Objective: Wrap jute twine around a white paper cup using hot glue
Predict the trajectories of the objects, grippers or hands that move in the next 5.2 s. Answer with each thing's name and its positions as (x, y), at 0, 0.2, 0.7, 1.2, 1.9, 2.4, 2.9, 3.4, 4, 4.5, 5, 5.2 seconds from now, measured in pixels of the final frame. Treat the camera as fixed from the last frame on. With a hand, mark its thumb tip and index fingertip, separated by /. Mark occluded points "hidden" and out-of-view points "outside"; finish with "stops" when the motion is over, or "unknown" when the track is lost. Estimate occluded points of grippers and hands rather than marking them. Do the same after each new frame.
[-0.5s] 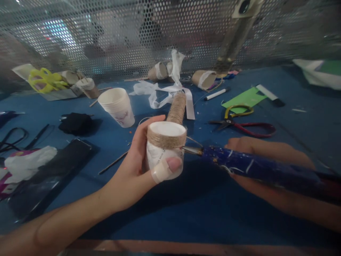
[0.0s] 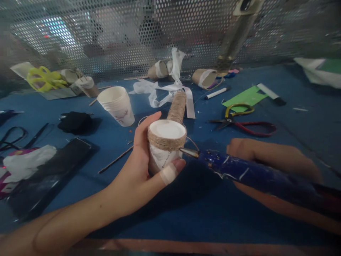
white paper cup with twine band: (166, 148) (167, 148) (167, 148) (166, 146) (167, 147) (166, 147) (167, 147) (167, 147) (169, 146) (171, 147) (183, 155) (182, 154)
blue hot glue gun: (264, 179) (264, 179) (265, 181) (265, 177) (265, 180) (265, 176) (265, 176) (267, 171) (266, 169) (268, 162) (270, 154) (269, 155)
jute twine strand: (193, 143) (193, 143) (193, 143) (193, 141) (193, 142) (193, 140) (194, 139) (197, 137) (199, 137) (205, 145) (207, 155) (208, 156)
left hand: (181, 159)/(160, 116) (181, 159)/(160, 115) (184, 160)/(159, 116) (181, 159)/(159, 115) (183, 157)/(160, 116) (182, 156)/(162, 116) (182, 155)/(163, 117) (178, 155)/(166, 117) (174, 152)/(169, 121) (172, 147)/(170, 125) (194, 161)/(180, 128) (192, 161)/(179, 128)
right hand: (225, 168)/(250, 175) (233, 169)/(252, 178) (235, 172)/(253, 182) (234, 169)/(255, 178) (232, 167)/(252, 178) (239, 171)/(253, 174) (238, 169)/(253, 176) (235, 164)/(259, 174) (234, 163)/(257, 173) unknown

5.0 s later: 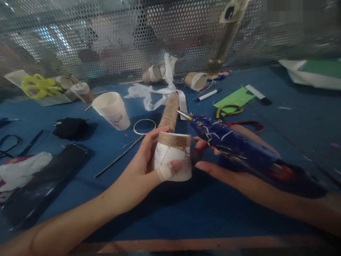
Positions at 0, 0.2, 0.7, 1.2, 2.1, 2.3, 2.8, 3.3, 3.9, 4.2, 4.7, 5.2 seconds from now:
white paper cup with twine band: (173, 156) (172, 155) (170, 156) (173, 159) (178, 163) (178, 163) (179, 163) (176, 162) (158, 148) stops
blue hot glue gun: (246, 151) (246, 153) (248, 140) (236, 134) (234, 134) (233, 134) (234, 136) (230, 138) (242, 135) (246, 142) (252, 154) (254, 165)
jute twine strand: (194, 155) (196, 155) (196, 151) (196, 151) (199, 150) (198, 151) (198, 151) (196, 153) (196, 152) (193, 150) (196, 157) (191, 165)
left hand: (182, 161)/(170, 130) (181, 161)/(170, 130) (181, 163)/(169, 133) (183, 166)/(169, 136) (186, 166)/(174, 139) (187, 167)/(174, 139) (189, 165)/(177, 138) (192, 164)/(174, 132) (169, 142)/(159, 123) (164, 145)/(159, 123) (168, 146)/(163, 125) (168, 152)/(158, 124)
right hand: (195, 159)/(204, 147) (194, 159)/(202, 153) (197, 148)/(210, 153) (195, 144)/(203, 152) (195, 146)/(198, 151) (194, 146)/(199, 151) (193, 147)/(199, 150) (192, 151)/(195, 149) (198, 139)/(216, 159) unknown

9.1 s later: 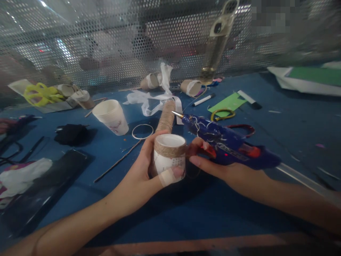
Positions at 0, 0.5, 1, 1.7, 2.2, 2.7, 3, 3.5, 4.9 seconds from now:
white paper cup with twine band: (169, 158) (167, 159) (168, 162) (171, 164) (172, 165) (173, 165) (173, 166) (173, 166) (169, 161)
blue hot glue gun: (228, 144) (230, 138) (229, 137) (225, 137) (223, 138) (222, 140) (223, 141) (225, 143) (225, 144)
jute twine strand: (190, 161) (188, 152) (189, 150) (190, 152) (190, 152) (190, 153) (191, 153) (191, 153) (188, 152)
left hand: (183, 168)/(168, 135) (179, 165)/(165, 131) (181, 167)/(167, 139) (185, 167)/(170, 140) (185, 168)/(170, 141) (182, 172)/(171, 142) (182, 169)/(171, 141) (182, 170)/(171, 143) (178, 158)/(167, 137)
right hand: (187, 156)/(193, 153) (190, 150)/(198, 157) (190, 147)/(200, 155) (189, 148)/(200, 157) (189, 148)/(202, 156) (188, 151)/(198, 155) (187, 151)/(198, 154) (188, 149)/(198, 152) (187, 152)/(193, 151)

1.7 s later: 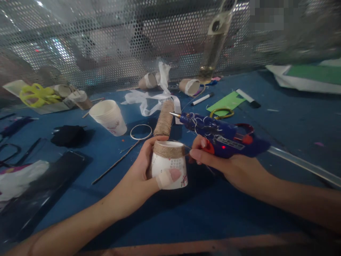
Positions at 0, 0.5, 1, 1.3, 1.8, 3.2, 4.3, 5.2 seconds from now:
white paper cup with twine band: (169, 165) (171, 166) (171, 166) (171, 167) (172, 167) (167, 162) (156, 153) (154, 153)
blue hot glue gun: (224, 137) (222, 138) (220, 139) (222, 141) (224, 143) (224, 144) (249, 161) (242, 170)
jute twine strand: (188, 152) (188, 152) (189, 153) (189, 153) (189, 154) (187, 152) (187, 167) (183, 170)
left hand: (183, 168)/(168, 141) (183, 169)/(168, 142) (181, 173)/(169, 142) (180, 170)/(170, 142) (181, 171)/(170, 143) (177, 158)/(165, 138) (152, 146)/(159, 137) (149, 148)/(155, 134)
right hand: (187, 148)/(198, 157) (187, 149)/(200, 156) (186, 151)/(197, 155) (186, 152)/(197, 154) (186, 150)/(196, 153) (186, 152)/(192, 152) (203, 160)/(216, 164) (209, 166)/(226, 172)

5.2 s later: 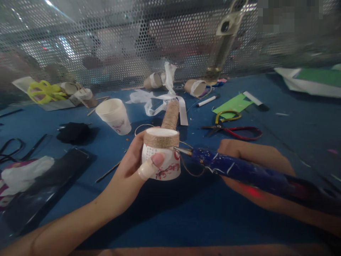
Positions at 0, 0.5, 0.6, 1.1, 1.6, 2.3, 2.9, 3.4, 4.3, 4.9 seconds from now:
white paper cup with twine band: (161, 154) (161, 154) (160, 154) (161, 153) (159, 153) (163, 155) (172, 150) (168, 151) (168, 153) (172, 159)
blue hot glue gun: (255, 176) (255, 177) (255, 177) (255, 182) (255, 179) (249, 157) (231, 140) (240, 140) (254, 138) (250, 135)
jute twine strand: (192, 173) (192, 175) (191, 175) (190, 176) (190, 176) (198, 159) (195, 161) (193, 154) (198, 152) (199, 152)
left hand: (157, 149)/(162, 135) (158, 151)/(161, 134) (160, 151)/(158, 132) (167, 154)/(155, 132) (159, 151)/(156, 129) (161, 148)/(166, 134) (175, 152)/(170, 134) (173, 150)/(168, 134) (175, 151)/(162, 126) (172, 156)/(168, 131)
right hand: (218, 170)/(236, 177) (219, 168)/(240, 177) (218, 167)/(242, 178) (223, 173)/(242, 182) (226, 169)/(248, 182) (211, 152)/(222, 158) (189, 172)/(200, 162) (192, 156)/(202, 158) (201, 147)/(217, 159) (200, 147)/(219, 156)

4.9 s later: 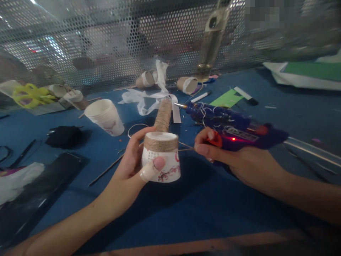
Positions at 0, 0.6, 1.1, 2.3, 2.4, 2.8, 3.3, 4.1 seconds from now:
white paper cup with twine band: (161, 157) (165, 161) (167, 162) (170, 165) (170, 165) (170, 163) (166, 159) (159, 156)
blue hot glue gun: (233, 129) (232, 129) (227, 131) (222, 133) (222, 133) (219, 135) (223, 139) (240, 151)
left hand: (161, 155)/(157, 130) (162, 158)/(161, 131) (165, 159)/(164, 132) (167, 161)/(167, 137) (168, 161)/(166, 136) (170, 157)/(168, 135) (172, 156)/(167, 135) (164, 154)/(164, 139)
right hand: (186, 144)/(207, 152) (187, 144)/(206, 152) (183, 149)/(200, 151) (179, 145)/(199, 155) (179, 145)/(199, 156) (185, 148)/(194, 149) (184, 150)/(195, 155) (193, 158)/(205, 157)

